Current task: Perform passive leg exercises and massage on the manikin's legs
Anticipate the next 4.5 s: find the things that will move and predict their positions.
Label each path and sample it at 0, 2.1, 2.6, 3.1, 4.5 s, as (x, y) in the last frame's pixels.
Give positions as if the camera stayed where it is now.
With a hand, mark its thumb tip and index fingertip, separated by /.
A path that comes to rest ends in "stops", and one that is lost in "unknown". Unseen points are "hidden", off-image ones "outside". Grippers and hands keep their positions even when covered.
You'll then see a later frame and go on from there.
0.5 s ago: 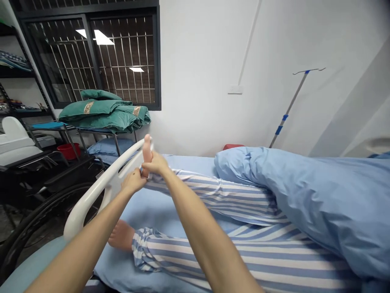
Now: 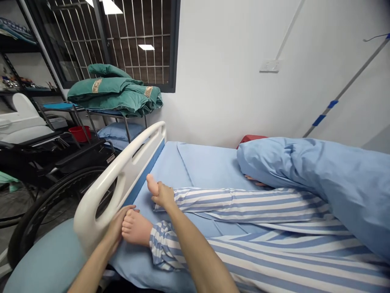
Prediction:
manikin's right leg in striped pajamas: (232, 203) (245, 216) stops
manikin's left leg in striped pajamas: (244, 262) (263, 273) outside outside (316, 234)
right hand: (154, 197)/(157, 187) (133, 273)/(142, 243) outside/(143, 233) unknown

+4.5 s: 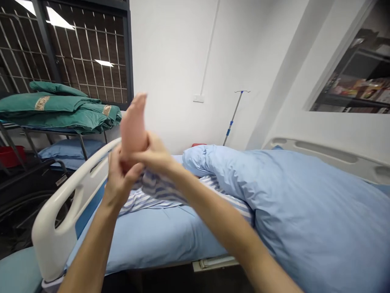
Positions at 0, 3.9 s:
manikin's left leg in striped pajamas: (180, 187) (166, 222)
left hand: (137, 164)/(129, 144) (104, 240)/(106, 232)
right hand: (122, 157)/(132, 141) (87, 238)/(97, 217)

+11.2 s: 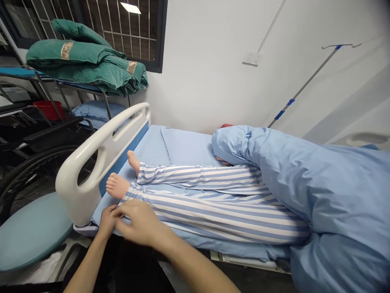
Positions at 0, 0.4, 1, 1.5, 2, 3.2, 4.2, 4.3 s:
manikin's right leg in striped pajamas: (200, 177) (201, 174) (200, 174) (202, 174) (201, 173) (204, 172) (217, 160) (218, 160)
left hand: (120, 208)/(122, 212) (119, 211)/(122, 214) (122, 208)/(123, 212) (124, 204)/(122, 209) (120, 195)/(115, 187) (159, 171)/(161, 158) (162, 149)/(161, 144) (162, 150)/(162, 144)
right hand: (117, 220)/(109, 221) (137, 173)/(136, 163) (134, 175)/(140, 167) (134, 177)/(139, 167) (135, 177)/(139, 166) (157, 170)/(154, 167) (192, 169)/(189, 167) (197, 165)/(194, 164)

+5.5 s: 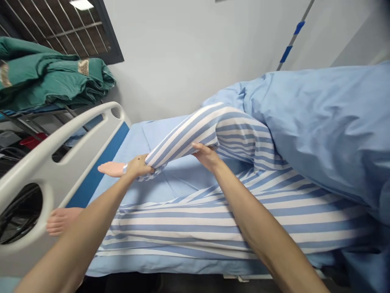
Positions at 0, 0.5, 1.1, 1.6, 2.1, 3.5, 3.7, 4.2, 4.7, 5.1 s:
manikin's right leg in striped pajamas: (208, 124) (190, 158) (211, 120) (215, 121) (192, 152) (214, 122) (211, 122) (187, 166) stops
left hand: (153, 169)/(151, 159) (110, 172)/(116, 160) (157, 166)/(151, 157) (174, 170)/(167, 163) (131, 174)/(131, 164) (176, 170)/(169, 164) (171, 171)/(166, 165) (123, 184)/(123, 174) (127, 183)/(126, 173) (127, 186)/(128, 175)
right hand: (193, 144)/(192, 139) (167, 168)/(163, 167) (196, 141)/(192, 138) (196, 143)/(195, 137) (180, 160)/(179, 159) (203, 139)/(201, 131) (202, 140)/(197, 133) (180, 191)/(174, 182) (182, 197)/(172, 178) (180, 194)/(174, 185)

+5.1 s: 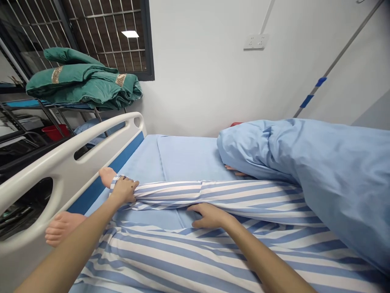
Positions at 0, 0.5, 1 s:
manikin's right leg in striped pajamas: (202, 194) (199, 197) (195, 197)
right hand: (193, 225)/(186, 211) (194, 186)/(193, 187) (184, 195)/(179, 194)

